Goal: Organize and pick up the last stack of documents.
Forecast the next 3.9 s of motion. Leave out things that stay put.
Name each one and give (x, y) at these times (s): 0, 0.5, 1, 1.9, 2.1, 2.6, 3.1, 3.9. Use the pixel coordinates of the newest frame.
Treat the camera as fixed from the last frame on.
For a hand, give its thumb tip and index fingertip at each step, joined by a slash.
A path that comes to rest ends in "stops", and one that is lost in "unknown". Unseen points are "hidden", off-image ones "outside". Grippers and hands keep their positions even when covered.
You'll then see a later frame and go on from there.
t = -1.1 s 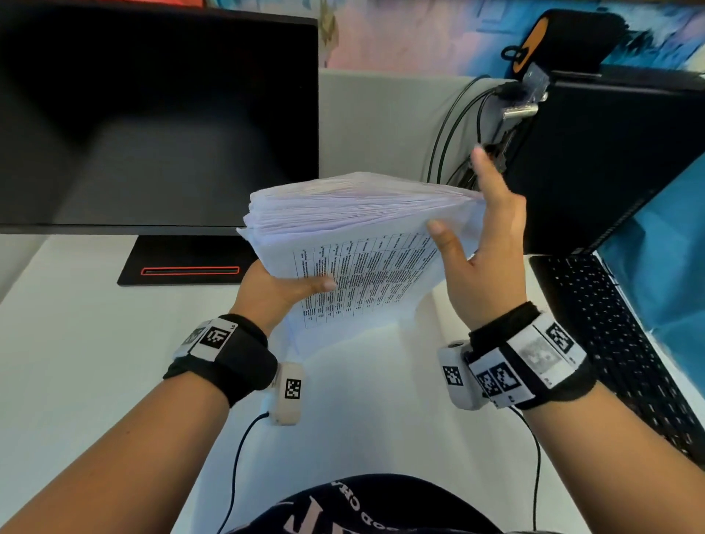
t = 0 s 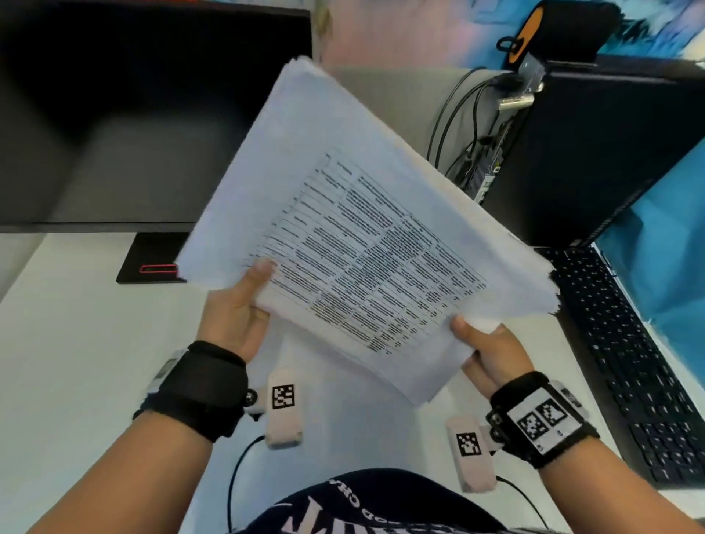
thick stack of printed documents: (366, 242) (381, 308) (387, 317) (391, 326) (400, 356) (401, 371) (431, 348) (441, 339)
right hand: (448, 315)/(441, 304) (471, 325)/(493, 335) (488, 329)/(485, 317) (478, 327)/(481, 313) (483, 367)/(497, 344) (444, 327)/(454, 297) (467, 313)/(471, 318) (495, 317)/(494, 325)

